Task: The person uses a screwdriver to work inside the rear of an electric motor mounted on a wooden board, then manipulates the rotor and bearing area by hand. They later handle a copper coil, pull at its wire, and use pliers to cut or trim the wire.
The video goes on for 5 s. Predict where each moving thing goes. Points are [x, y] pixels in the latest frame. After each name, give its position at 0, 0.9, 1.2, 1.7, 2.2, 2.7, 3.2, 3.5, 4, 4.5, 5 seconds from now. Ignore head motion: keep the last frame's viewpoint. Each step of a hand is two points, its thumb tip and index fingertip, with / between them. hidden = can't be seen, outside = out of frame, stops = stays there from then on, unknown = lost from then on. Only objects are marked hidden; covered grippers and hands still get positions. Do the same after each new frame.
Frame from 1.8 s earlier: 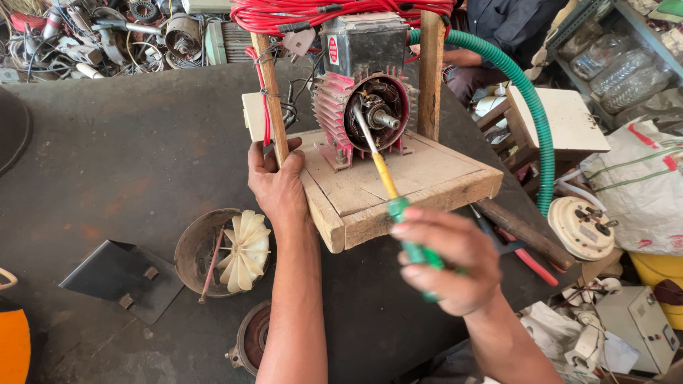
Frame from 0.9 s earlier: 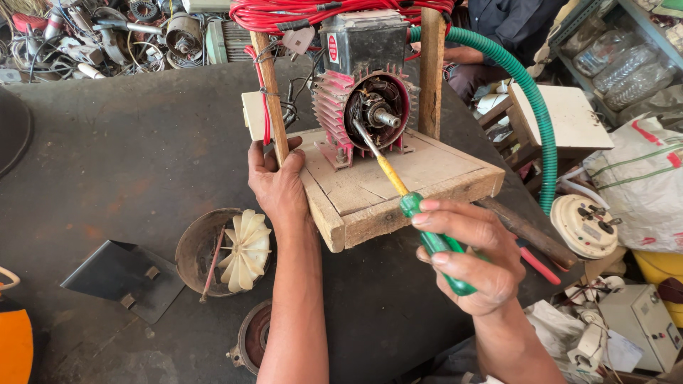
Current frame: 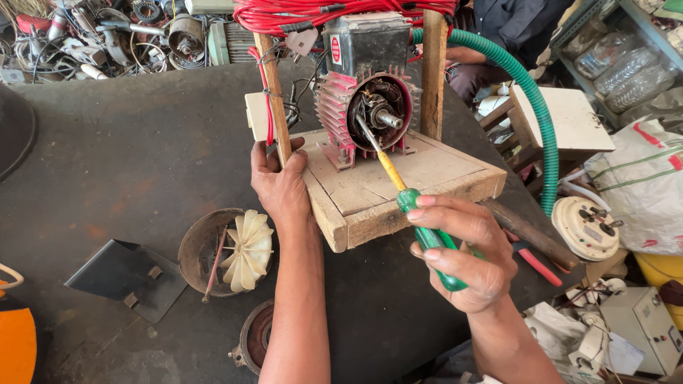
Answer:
green-handled screwdriver: [406, 196] [411, 196] [421, 195] [419, 191] [425, 185] [424, 166] [429, 96] [439, 92] [441, 133] [436, 159] [449, 167]
right hand: [403, 237]/[438, 247] [411, 237]/[440, 242] [426, 238]/[454, 236] [426, 234]/[454, 233] [438, 231]/[472, 226] [438, 208]/[477, 189] [438, 109]/[521, 34] [451, 98]/[547, 37] [455, 148]/[531, 110] [451, 188]/[492, 172] [465, 193]/[531, 184]

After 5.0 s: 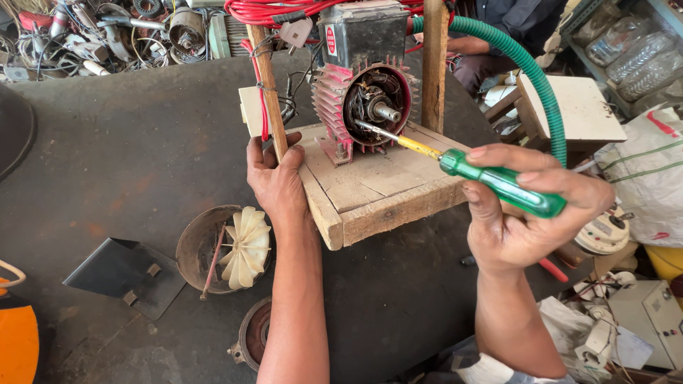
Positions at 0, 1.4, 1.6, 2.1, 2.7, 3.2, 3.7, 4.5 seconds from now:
green-handled screwdriver: [450, 161] [403, 201] [422, 196] [424, 192] [436, 180] [438, 177] [436, 180] [577, 228]
right hand: [467, 188]/[536, 178] [402, 242]/[430, 263] [429, 238]/[463, 256] [433, 231]/[476, 244] [450, 221]/[504, 224] [450, 217]/[506, 219] [443, 217]/[498, 228] [610, 243]/[652, 244]

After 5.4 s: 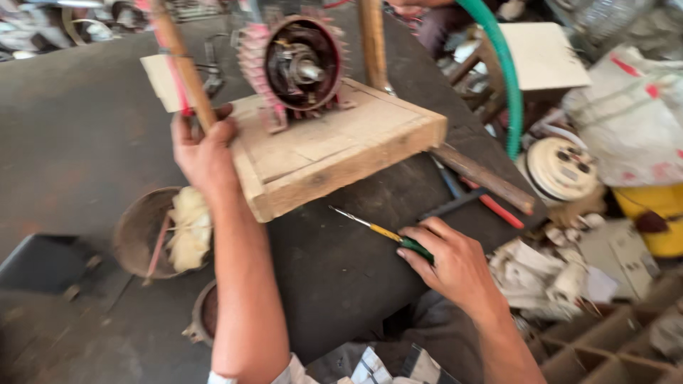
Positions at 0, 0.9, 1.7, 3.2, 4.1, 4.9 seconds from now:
green-handled screwdriver: [397, 238] [379, 219] stops
pink electric motor on wooden stand: [297, 73] [319, 67] [320, 70] [327, 74] stops
left hand: [227, 121]/[196, 91] [247, 116]/[219, 92] [249, 120]/[220, 96] [255, 121]/[224, 96] [259, 119]/[225, 93] [262, 119]/[226, 92]
right hand: [404, 255]/[407, 235] [432, 136]/[437, 120] [317, 73]/[303, 71] [323, 71]/[311, 75] [321, 75]/[307, 79] [312, 77]/[313, 68]

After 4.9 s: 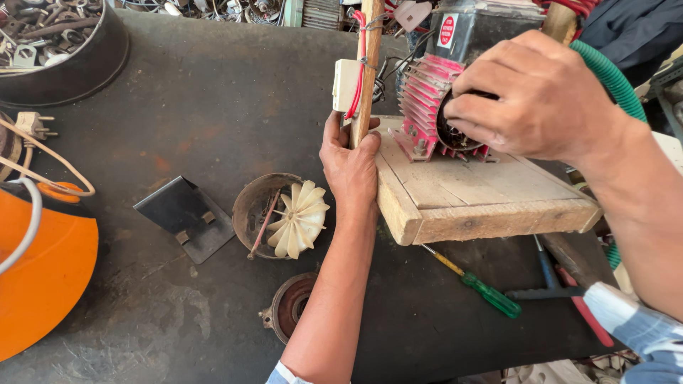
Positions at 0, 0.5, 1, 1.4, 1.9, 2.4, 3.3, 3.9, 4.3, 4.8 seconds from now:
right hand: [454, 120]/[461, 112] [458, 110]/[456, 107] [459, 107]/[470, 109] [469, 112]/[457, 112] [461, 114]/[461, 109] [467, 119]/[468, 113] [444, 126]/[460, 118] [453, 123]/[466, 121] [449, 125]/[464, 116] [463, 125]/[460, 115]

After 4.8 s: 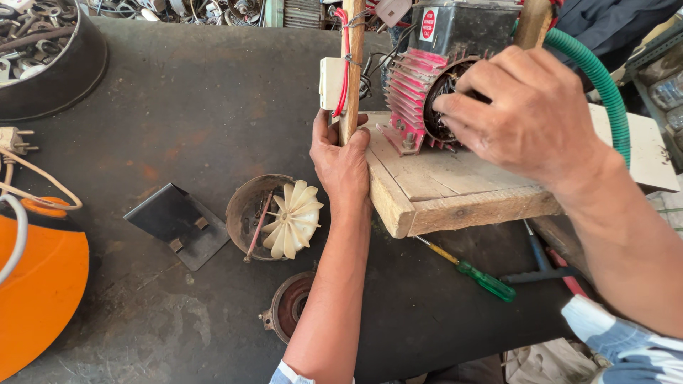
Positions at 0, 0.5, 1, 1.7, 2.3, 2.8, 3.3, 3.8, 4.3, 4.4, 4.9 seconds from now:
green-handled screwdriver: [463, 267] [463, 267] [463, 267] [486, 267] [597, 162] [544, 136] [516, 140] [492, 52] [507, 45] [500, 48] [546, 81]
pink electric motor on wooden stand: [444, 110] [443, 110] [441, 106] [428, 105] [433, 105] [437, 105] stops
left hand: [363, 132]/[337, 99] [363, 133]/[337, 101] [359, 130]/[335, 99] [347, 132]/[322, 102] [351, 132]/[328, 100] stops
right hand: [450, 116]/[446, 106] [453, 117]/[453, 98] [558, 182]/[569, 165] [493, 291]/[500, 264] [529, 184]/[667, 158] [510, 155]/[592, 110] [470, 147]/[517, 119] [485, 74]/[509, 24] [499, 50]/outside [484, 47]/outside [569, 71]/outside

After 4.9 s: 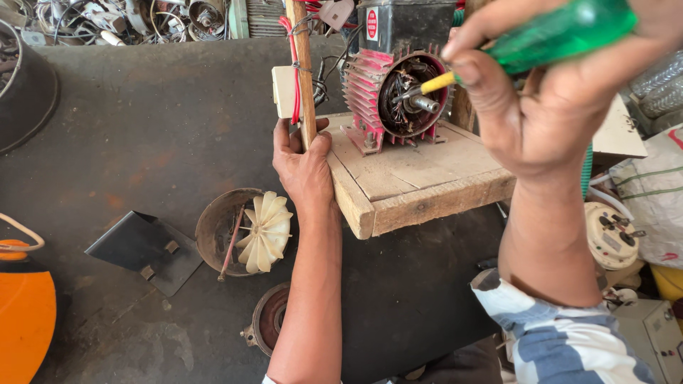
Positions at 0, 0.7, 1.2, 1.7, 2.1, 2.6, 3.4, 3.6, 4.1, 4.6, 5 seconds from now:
green-handled screwdriver: [475, 68] [510, 90] [504, 89] [579, 93] [489, 58] [415, 57] [422, 47] [425, 52] [426, 98] [428, 107] [439, 89]
right hand: [508, 55]/outside [519, 78]/outside [509, 77]/[676, 25] [639, 49]/[650, 36] [447, 70]/[467, 25] [391, 86]/[408, 51] [393, 70]/[416, 46] [395, 73]/[421, 50] [413, 70]/[400, 79] [418, 80]/[408, 82] [419, 66]/[417, 70]

